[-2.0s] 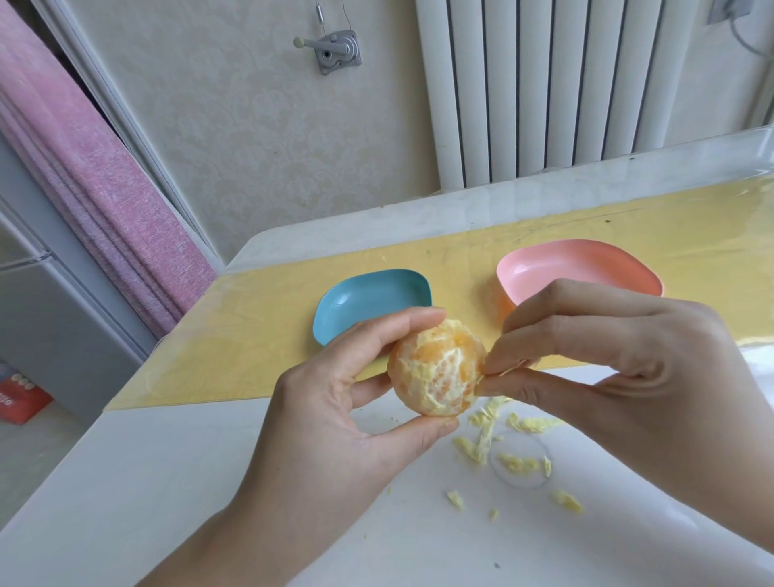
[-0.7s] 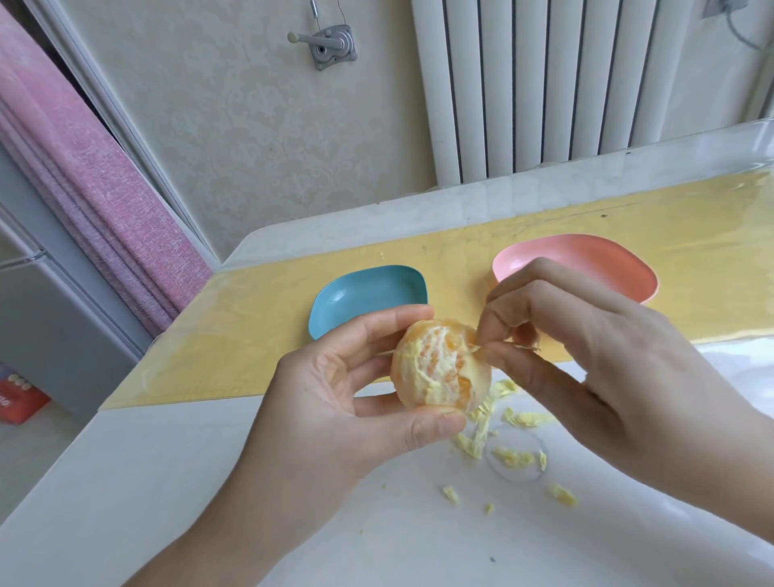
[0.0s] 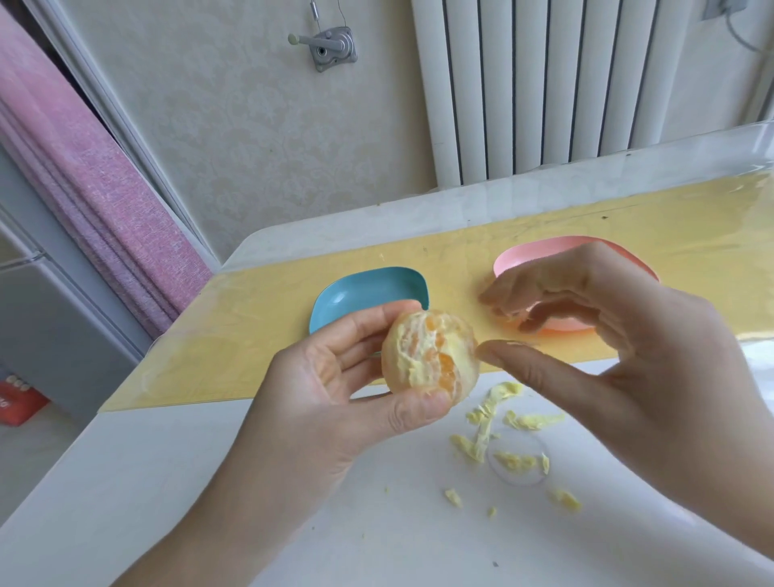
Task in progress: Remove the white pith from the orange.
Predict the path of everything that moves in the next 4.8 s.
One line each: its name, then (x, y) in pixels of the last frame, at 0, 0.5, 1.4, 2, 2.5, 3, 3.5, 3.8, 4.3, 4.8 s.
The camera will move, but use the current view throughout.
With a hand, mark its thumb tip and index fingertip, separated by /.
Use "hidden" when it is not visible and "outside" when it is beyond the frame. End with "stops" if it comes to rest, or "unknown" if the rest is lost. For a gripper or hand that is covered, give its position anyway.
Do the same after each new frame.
peeled orange: (431, 357) (443, 378) (432, 372) (444, 383) (423, 358) (425, 365) (430, 366) (431, 357) (426, 357) hidden
thin strands of white pith: (513, 343) (517, 380) (503, 365) (522, 357) (510, 359) (501, 364) (498, 355) (515, 364) (508, 362) hidden
left hand: (449, 426)/(433, 306) (475, 451)/(455, 332) (456, 443)/(445, 330) (472, 454)/(458, 338) (450, 429)/(432, 311) (470, 438)/(448, 314) (482, 445)/(451, 312) (471, 440)/(439, 310) (478, 428)/(438, 299) unknown
right hand: (484, 351)/(503, 313) (499, 355)/(511, 369) (471, 373)/(448, 341) (490, 347)/(484, 358) (472, 368)/(511, 354) (475, 373)/(547, 383) (501, 371)/(527, 384) (477, 369)/(518, 366) (482, 370)/(538, 374) unknown

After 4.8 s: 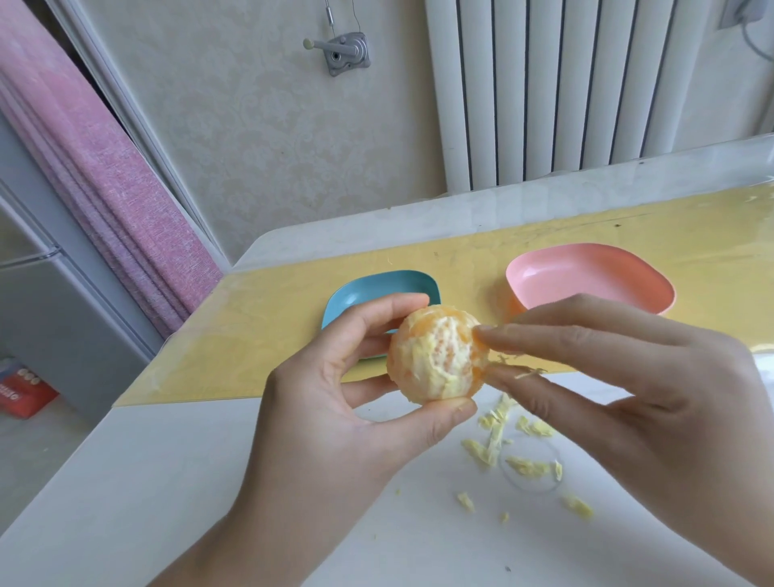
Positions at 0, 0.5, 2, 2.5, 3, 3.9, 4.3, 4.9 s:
peeled orange: hidden hidden (447, 373) (463, 386) (445, 364) (442, 361) (449, 362) (450, 352)
thin strands of white pith: hidden hidden (533, 364) (535, 366) (537, 367) (517, 364) (522, 358) (534, 367)

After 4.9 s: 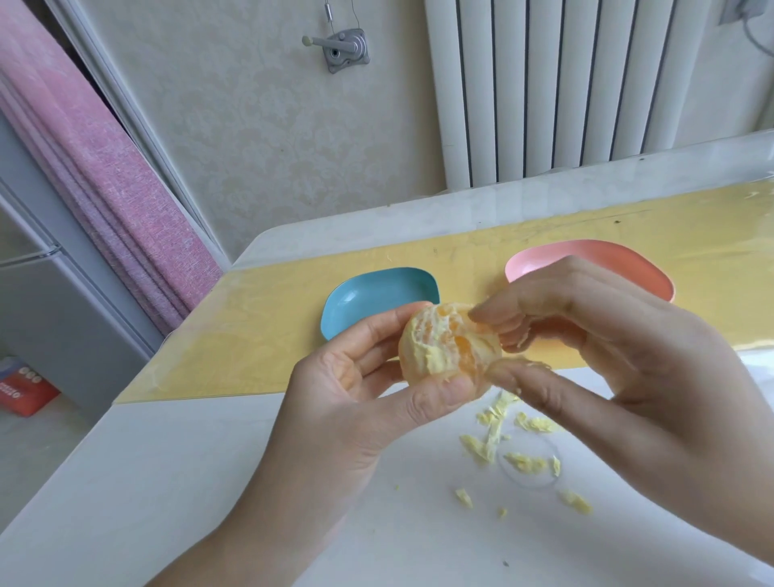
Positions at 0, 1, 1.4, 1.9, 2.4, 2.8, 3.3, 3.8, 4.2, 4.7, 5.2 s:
peeled orange: (449, 349) hidden hidden (442, 353) (440, 351) (424, 334) (413, 319) (436, 350) (442, 354) (433, 348) (423, 354)
thin strands of white pith: (532, 363) hidden hidden (491, 335) (507, 350) (495, 373) hidden hidden hidden hidden hidden

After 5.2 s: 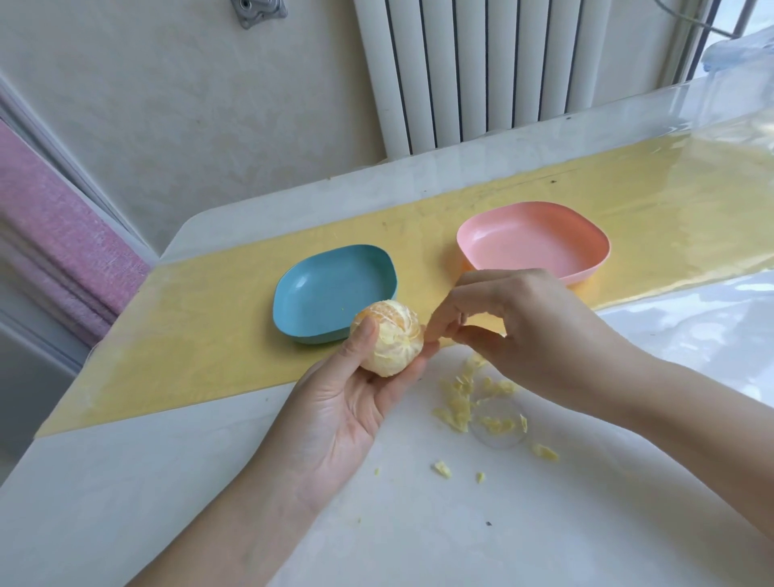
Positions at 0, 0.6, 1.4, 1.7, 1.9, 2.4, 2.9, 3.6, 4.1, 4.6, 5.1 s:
peeled orange: (388, 338) (385, 332) (391, 330) (392, 331) (397, 333) (400, 329) (396, 328) (387, 321) (394, 326) hidden hidden
left hand: (384, 316)/(413, 309) (374, 349)/(414, 316) (412, 365)/(401, 303) (423, 374)/(402, 304) (427, 380)/(405, 300) (428, 374)/(400, 278) (422, 377)/(393, 280) (398, 341)/(382, 284) (425, 378)/(392, 299) unknown
right hand: (459, 338)/(428, 344) (478, 319)/(433, 321) (459, 323)/(432, 324) (432, 348)/(419, 323) (437, 347)/(431, 333) (440, 336)/(442, 333) (443, 337)/(439, 330) (439, 333)/(427, 310) (440, 342)/(435, 323) unknown

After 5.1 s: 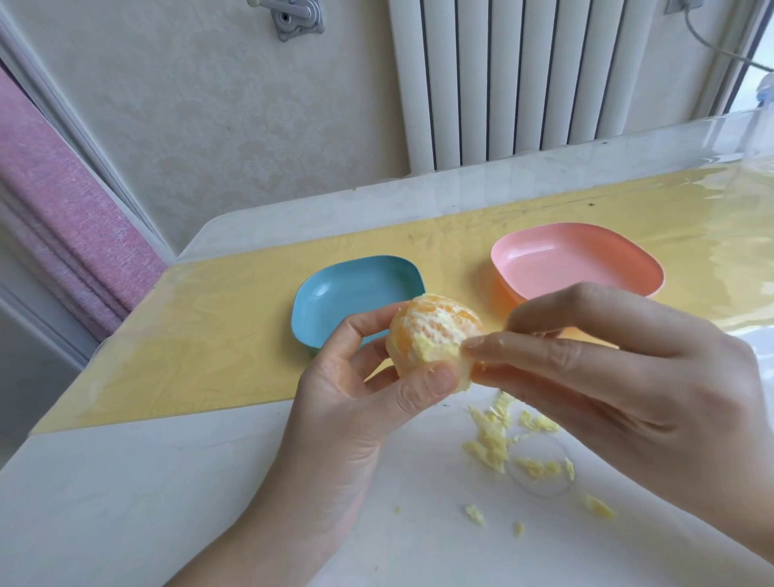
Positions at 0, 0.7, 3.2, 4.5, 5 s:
peeled orange: hidden (406, 334) (452, 341) hidden (443, 355)

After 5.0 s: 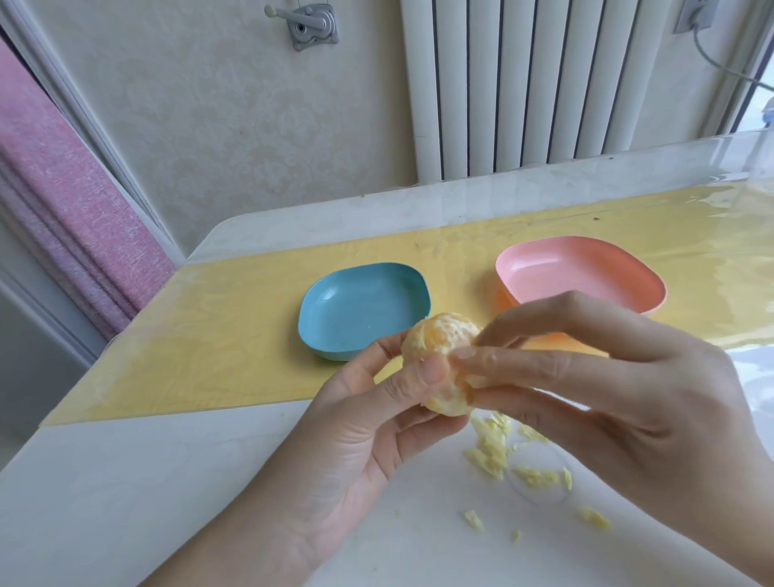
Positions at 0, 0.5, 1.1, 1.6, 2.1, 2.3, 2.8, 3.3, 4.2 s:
peeled orange: (446, 362) (449, 365) (419, 335) (415, 334) (415, 337) (430, 344) (433, 342) (434, 339) (442, 353)
left hand: (452, 372)/(458, 333) (455, 380)/(469, 338) (410, 338)/(445, 312) (417, 340)/(437, 314) (424, 352)/(430, 313) (440, 366)/(441, 320) (475, 401)/(428, 318) (465, 403)/(426, 319) (441, 363)/(459, 337)
right hand: (478, 380)/(460, 346) (492, 359)/(478, 360) (496, 353)/(482, 355) (473, 392)/(489, 399) (484, 365)/(449, 365) (477, 378)/(477, 345) (483, 379)/(470, 369) (486, 375)/(480, 376) (496, 355)/(512, 376)

